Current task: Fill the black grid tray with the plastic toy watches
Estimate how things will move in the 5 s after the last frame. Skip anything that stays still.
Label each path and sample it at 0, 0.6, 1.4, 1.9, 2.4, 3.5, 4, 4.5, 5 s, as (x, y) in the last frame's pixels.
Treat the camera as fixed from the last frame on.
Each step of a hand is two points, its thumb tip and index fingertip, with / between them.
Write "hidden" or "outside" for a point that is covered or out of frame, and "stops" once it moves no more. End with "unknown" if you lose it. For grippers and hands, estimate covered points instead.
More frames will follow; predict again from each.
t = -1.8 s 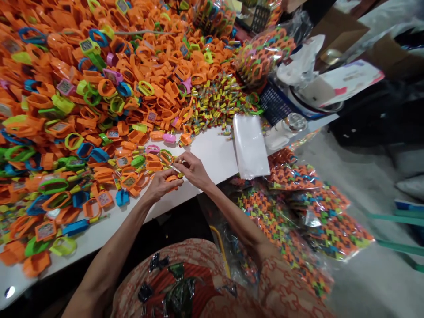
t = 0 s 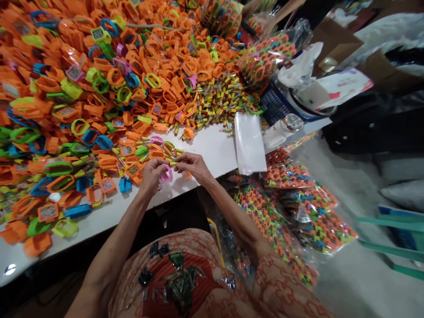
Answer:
pink toy watch: (166, 175) (166, 178) (164, 178) (161, 163) hidden hidden hidden hidden hidden
orange toy watch: hidden hidden hidden hidden (176, 149) (157, 164) (162, 168) (165, 170) (165, 175)
left hand: (168, 167)/(168, 165) (168, 178)/(170, 180) (171, 170)/(173, 176) (171, 162)/(163, 168) (179, 151)/(178, 145) (165, 160)/(161, 163) (171, 167)/(167, 162) (174, 168)/(172, 163) (178, 177)/(170, 177)
right hand: (172, 164)/(174, 162) (175, 172)/(173, 170) (177, 170)/(175, 167) (180, 152)/(177, 147) (179, 150)/(177, 147) (163, 155)/(164, 158) (169, 160)/(172, 168) (171, 162)/(172, 168) (173, 176)/(175, 175)

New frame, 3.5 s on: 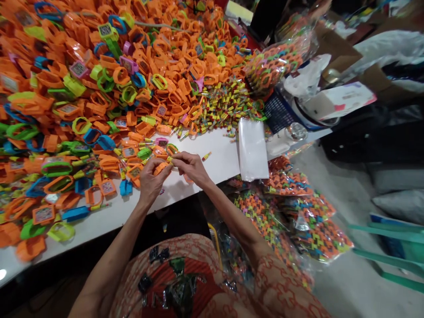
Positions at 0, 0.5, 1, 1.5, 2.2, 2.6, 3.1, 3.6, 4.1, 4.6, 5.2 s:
orange toy watch: (161, 168) (165, 171) (169, 174) (169, 180) (164, 172) stops
orange toy watch: hidden hidden hidden hidden hidden (173, 156) (163, 170) (169, 172) (164, 174) (172, 182) (169, 183)
left hand: (171, 165)/(166, 167) (176, 172)/(172, 166) (179, 174)/(177, 168) (184, 183)/(175, 183) (162, 127)/(165, 125) (175, 156)/(172, 155) (170, 170)/(165, 169) (170, 179)/(170, 170) (167, 173)/(164, 168) (171, 176)/(172, 171) (171, 180)/(171, 182)
right hand: (170, 160)/(169, 163) (175, 166)/(177, 173) (177, 168)/(177, 173) (180, 182)/(181, 181) (201, 152)/(197, 150) (186, 149)/(188, 148) (165, 173)/(167, 169) (170, 175)/(168, 169) (172, 179)/(172, 169) (175, 174)/(174, 170) (177, 174)/(175, 173)

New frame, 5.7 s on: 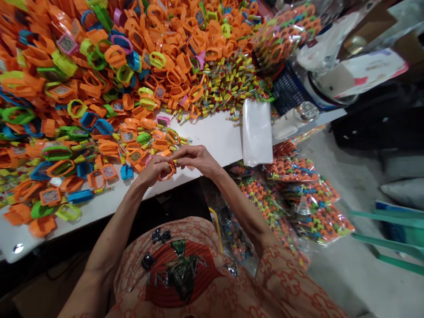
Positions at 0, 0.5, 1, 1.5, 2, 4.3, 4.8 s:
orange toy watch: (188, 160) (188, 160) (188, 160) (160, 160) hidden hidden hidden
orange toy watch: (167, 170) (167, 174) (178, 175) hidden hidden hidden hidden
bunch of colorful toy watches: (94, 164) (94, 164) (94, 164) (106, 168) (102, 169) (101, 160) (101, 160)
black grid tray: hidden hidden hidden hidden hidden outside (42, 262)
left hand: (169, 171)/(171, 172) (171, 172)/(173, 175) (177, 179)/(176, 182) (129, 188)/(106, 176) (104, 194)/(72, 188) outside (21, 309)/(27, 305)
right hand: (175, 162)/(173, 161) (174, 165)/(175, 168) (178, 172)/(178, 176) (158, 178)/(165, 150) (133, 173)/(144, 147) (127, 200)/(119, 177) (126, 189)/(121, 176)

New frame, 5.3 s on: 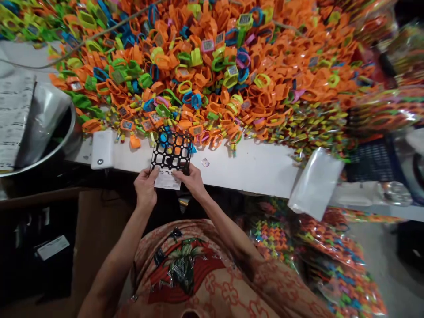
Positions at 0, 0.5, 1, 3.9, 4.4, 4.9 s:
black grid tray: (172, 152) (154, 165) (154, 166) (160, 167) stops
blue toy watch: hidden hidden (163, 144) (127, 159) stops
green toy watch: hidden hidden hidden hidden (158, 136) (155, 146)
left hand: (160, 167)/(152, 173) (142, 175)/(138, 164) (149, 178)/(140, 166) (139, 168)/(124, 152) (140, 155)/(133, 151) (144, 158)/(136, 150)
right hand: (172, 171)/(177, 162) (170, 171)/(154, 169) (171, 153)/(167, 150) (168, 133)/(164, 133) (151, 152)/(157, 151) (147, 158)/(149, 155)

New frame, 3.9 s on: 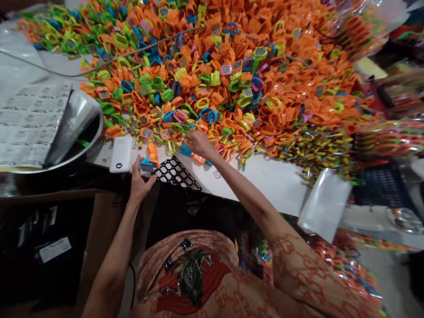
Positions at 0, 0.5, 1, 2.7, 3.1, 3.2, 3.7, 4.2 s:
green toy watch: hidden (177, 145) (173, 154) (155, 156) (156, 157) (156, 157) (150, 157) (154, 161)
orange toy watch: hidden hidden hidden (175, 151) (170, 152) (161, 155) (156, 154) (159, 156)
left hand: (155, 174)/(144, 158) (161, 162)/(153, 157) (165, 165)/(156, 157) (159, 161)/(150, 152) (159, 161)/(151, 153) (160, 162)/(152, 153) (154, 162)/(144, 152) (157, 166)/(148, 156)
right hand: (186, 143)/(182, 142) (170, 159)/(175, 158) (164, 165)/(166, 162) (171, 164)/(171, 163) (164, 163)/(163, 163) (164, 163)/(162, 164) (176, 138)/(171, 140) (169, 162)/(175, 160)

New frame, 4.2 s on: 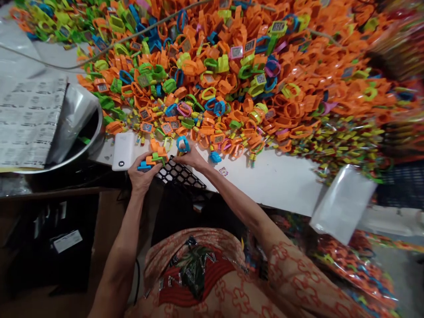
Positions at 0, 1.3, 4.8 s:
black grid tray: (178, 173) (186, 170) hidden
blue toy watch: (144, 166) (155, 158) hidden
green toy watch: (157, 158) (166, 149) hidden
orange toy watch: (162, 153) (169, 142) hidden
blue toy watch: (215, 157) (215, 157) (179, 159)
left hand: (160, 164)/(151, 153) (170, 154)/(160, 146) unknown
right hand: (172, 159)/(179, 157) (203, 131)/(198, 130) (185, 163)/(183, 162)

